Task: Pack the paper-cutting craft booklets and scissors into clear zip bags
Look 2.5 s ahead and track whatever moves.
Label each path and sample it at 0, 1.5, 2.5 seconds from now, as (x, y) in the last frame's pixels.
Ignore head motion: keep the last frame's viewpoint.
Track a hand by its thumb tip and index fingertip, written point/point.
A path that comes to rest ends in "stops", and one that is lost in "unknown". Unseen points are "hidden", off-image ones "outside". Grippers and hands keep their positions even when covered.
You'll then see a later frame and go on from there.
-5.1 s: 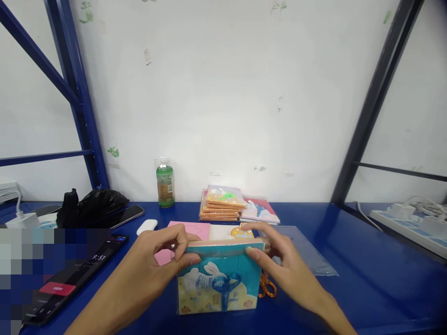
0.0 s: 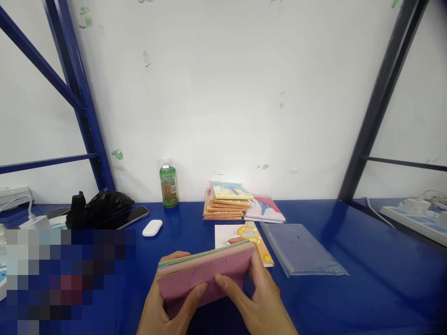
stack of colored craft papers with pink top sheet: (205, 276) (216, 284) (210, 283)
right hand: (220, 276)/(230, 244) (247, 247)/(241, 247) (233, 274)/(235, 242)

